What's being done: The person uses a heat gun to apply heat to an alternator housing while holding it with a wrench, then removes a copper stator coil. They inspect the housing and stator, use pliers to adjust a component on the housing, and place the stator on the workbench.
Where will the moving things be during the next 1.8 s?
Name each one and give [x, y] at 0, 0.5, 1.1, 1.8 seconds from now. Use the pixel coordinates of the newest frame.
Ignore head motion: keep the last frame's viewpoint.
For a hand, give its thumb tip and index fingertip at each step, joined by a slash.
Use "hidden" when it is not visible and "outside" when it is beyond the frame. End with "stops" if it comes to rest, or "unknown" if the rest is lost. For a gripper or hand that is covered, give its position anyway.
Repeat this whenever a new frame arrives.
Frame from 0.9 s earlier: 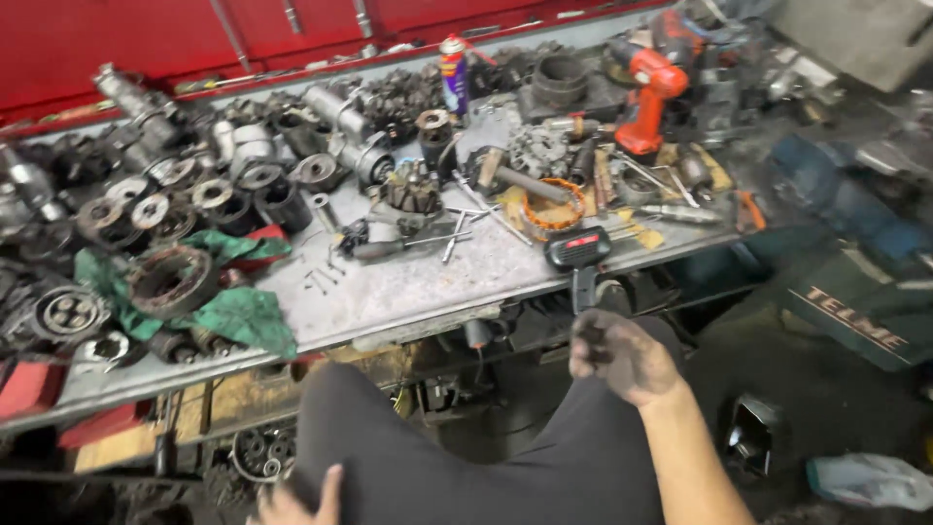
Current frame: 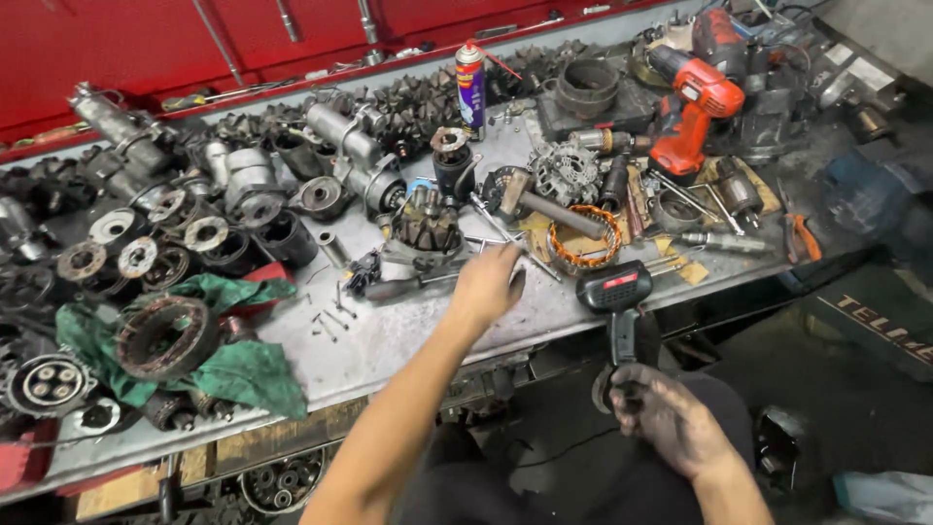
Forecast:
hammer with dark wooden handle: [551, 209] [564, 214] [534, 103] [506, 117]
small dark round metal part: [617, 391] [611, 376] [589, 391] [589, 387]
left hand: [518, 276]/[518, 253] [545, 210]/[550, 194] [527, 110]/[528, 101] [505, 126]/[503, 117]
right hand: [658, 383]/[621, 381] [632, 366]/[598, 362] [599, 386]/[574, 385] [606, 380]/[574, 384]

